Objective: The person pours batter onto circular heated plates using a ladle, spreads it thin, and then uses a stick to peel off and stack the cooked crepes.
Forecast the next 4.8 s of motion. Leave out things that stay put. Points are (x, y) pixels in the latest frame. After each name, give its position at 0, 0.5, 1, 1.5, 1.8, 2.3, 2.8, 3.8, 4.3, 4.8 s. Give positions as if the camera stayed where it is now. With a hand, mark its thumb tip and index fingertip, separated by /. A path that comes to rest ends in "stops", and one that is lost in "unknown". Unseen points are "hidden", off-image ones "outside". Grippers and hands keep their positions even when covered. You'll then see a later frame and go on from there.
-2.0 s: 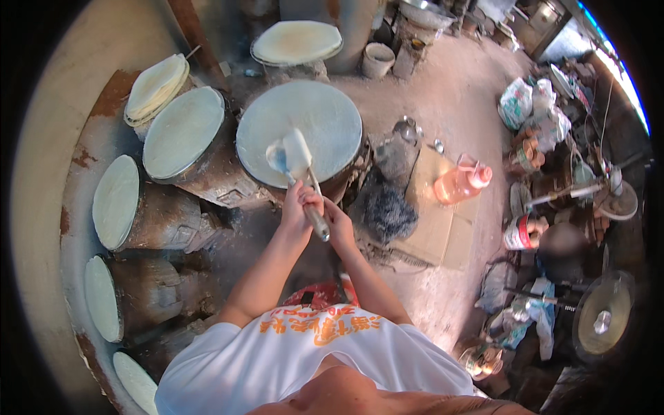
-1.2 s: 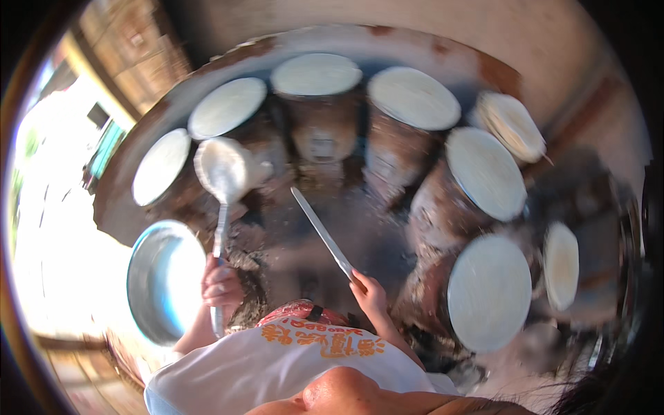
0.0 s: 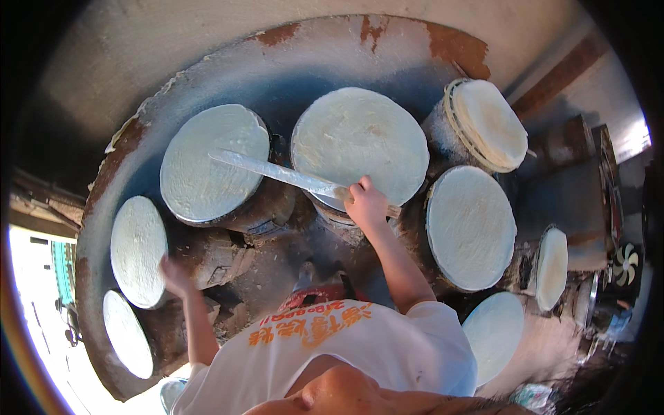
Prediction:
long flat spreading stick: (296, 178) (300, 181) (451, 153) (464, 177) (470, 187) (531, 222) (538, 234) (582, 257) (581, 147) (541, 149)
thin round crepe: (359, 143) (365, 136) (391, 130) (374, 143) (400, 177) (478, 231) (454, 228) (558, 242) (540, 106) (500, 116)
thin round crepe: (471, 227) (471, 227) (471, 227) (471, 227) (471, 227) hidden hidden (525, 241) (531, 106) hidden
left hand: (175, 263)/(170, 256) (320, 176)/(324, 168) (345, 124)/(344, 119) (322, 168)/(327, 167) (343, 223)/(352, 221) (453, 231)/(465, 216) (466, 166)/(465, 157) (507, 189)/(507, 182) (511, 85)/(512, 82) (437, 121)/(445, 116)
right hand: (351, 197)/(353, 193) (358, 197)/(358, 190) (422, 221)/(425, 222) (434, 192)/(425, 196) (448, 203)/(455, 210) (500, 259)/(504, 262) (511, 271)/(512, 280) (551, 266)/(560, 273) (558, 149)/(562, 152) (514, 162)/(514, 157)

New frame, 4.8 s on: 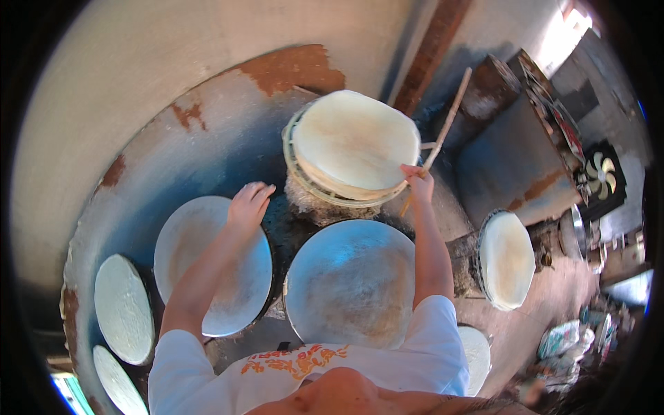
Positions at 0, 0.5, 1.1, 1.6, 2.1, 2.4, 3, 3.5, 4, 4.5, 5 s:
metal ladle: hidden hidden outside outside outside hidden hidden hidden outside (201, 303) (187, 246)
long flat spreading stick: (440, 140) (191, 277) outside outside outside hidden outside outside (195, 410) (249, 308) (240, 288)
thin round crepe: (356, 138) (288, 205) stops
left hand: (266, 202)/(272, 191) (224, 414)/(216, 410) outside outside outside unknown
right hand: (409, 175)/(406, 168) (235, 337)/(229, 338) outside outside outside unknown

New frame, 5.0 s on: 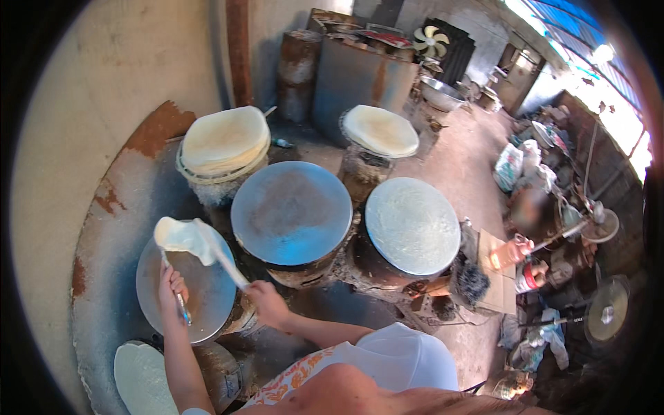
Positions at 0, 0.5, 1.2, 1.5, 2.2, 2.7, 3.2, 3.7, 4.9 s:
metal ladle: (169, 265) (159, 274) (213, 262) (173, 288) (176, 316) (190, 325) (202, 343) (232, 344) (237, 348)
long flat spreading stick: (228, 265) (193, 250) (246, 218) (219, 234) (197, 247) (229, 242) (189, 280) (210, 291) (224, 292)
left hand: (171, 271)/(169, 262) (165, 274)/(156, 262) (206, 260)/(191, 241) (186, 291)/(172, 279) (185, 315)/(166, 310) (206, 325)/(181, 323) (220, 345)/(196, 345) (269, 357)/(241, 352) (272, 366)/(245, 361)
right hand: (255, 303)/(248, 292) (232, 288)/(222, 280) (267, 245)/(263, 234) (253, 270)/(243, 259) (240, 258)/(226, 254) (275, 252)/(260, 247) (237, 267)/(222, 271) (247, 257)/(234, 263) (269, 250)/(257, 258)

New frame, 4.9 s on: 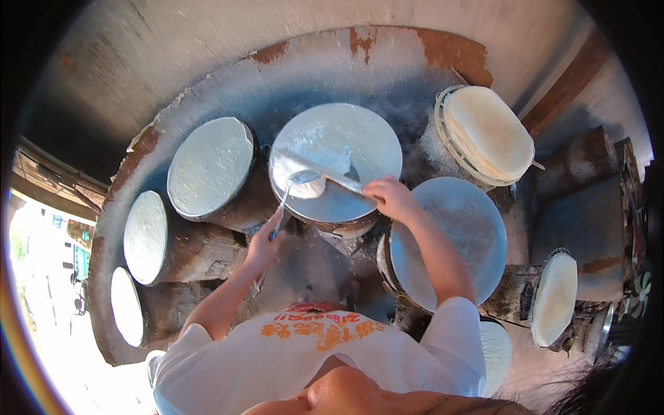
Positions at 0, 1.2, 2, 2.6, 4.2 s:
metal ladle: (284, 202) (211, 207) (301, 184) (297, 177) (492, 265)
long flat spreading stick: (330, 174) (322, 236) (373, 226) (350, 230) (471, 292)
left hand: (278, 236)/(275, 213) (212, 232)/(215, 201) (291, 201)/(304, 177) (301, 167)/(290, 175) (494, 261)/(486, 261)
right hand: (386, 200)/(374, 192) (317, 261)/(321, 253) (359, 246)/(364, 242) (347, 258)/(354, 248) (432, 303)/(449, 301)

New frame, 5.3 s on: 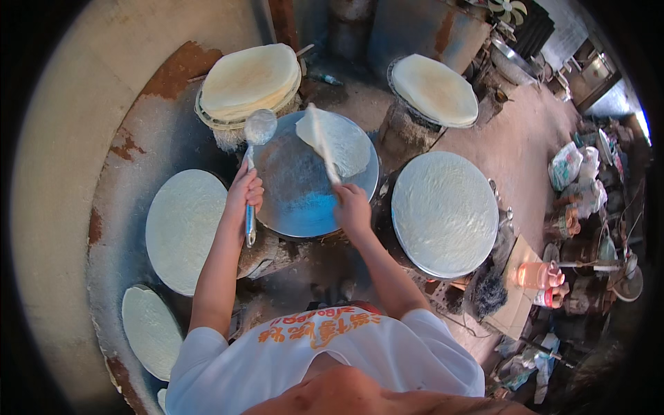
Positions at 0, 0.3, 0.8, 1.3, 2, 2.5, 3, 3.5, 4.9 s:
metal ladle: (251, 166) (232, 174) (240, 207) (249, 198) (252, 217) (266, 211) (207, 270) (154, 321) (316, 181)
long flat spreading stick: (327, 156) (348, 141) (314, 159) (300, 137) (292, 170) (330, 199) (284, 229) (317, 248) (360, 181)
left hand: (254, 171)/(255, 160) (233, 182)/(231, 168) (246, 214)/(227, 202) (262, 219)/(237, 208) (265, 240)/(241, 227) (271, 250)/(260, 225) (231, 313)/(201, 263) (215, 335)/(168, 308) (331, 212)/(302, 183)
right hand: (345, 203)/(340, 190) (371, 181)/(363, 170) (353, 168)/(339, 164) (337, 153)/(327, 149) (346, 169)/(332, 166) (386, 184)/(371, 181) (318, 253)/(314, 240) (316, 266)/(319, 253) (387, 198)/(381, 187)

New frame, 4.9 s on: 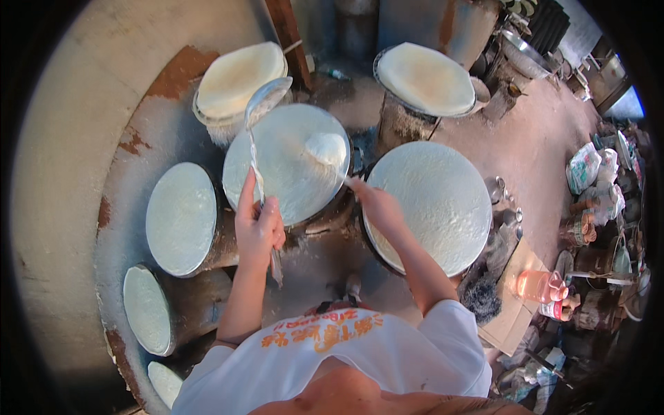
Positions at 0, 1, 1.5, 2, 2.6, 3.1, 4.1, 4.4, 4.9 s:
metal ladle: (255, 166) (321, 200) outside outside outside outside hidden hidden hidden
long flat spreading stick: (337, 171) hidden hidden outside outside outside (152, 356) (141, 345) (127, 323)
thin round crepe: hidden outside outside outside outside outside (186, 383) (196, 372) (194, 378)
thin round crepe: (165, 383) (165, 383) (165, 383) (165, 383) (165, 383) (165, 383) hidden hidden (187, 380)
left hand: (275, 197)/(255, 168) (320, 194)/(321, 206) outside outside outside outside (186, 411)/(182, 414) (183, 408)/(180, 408) (180, 409)/(183, 412)
right hand: (364, 191)/(360, 178) (359, 212)/(353, 198) (340, 264)/(329, 255) outside outside outside (183, 364)/(182, 367) (171, 352)/(171, 355) (156, 334)/(155, 338)

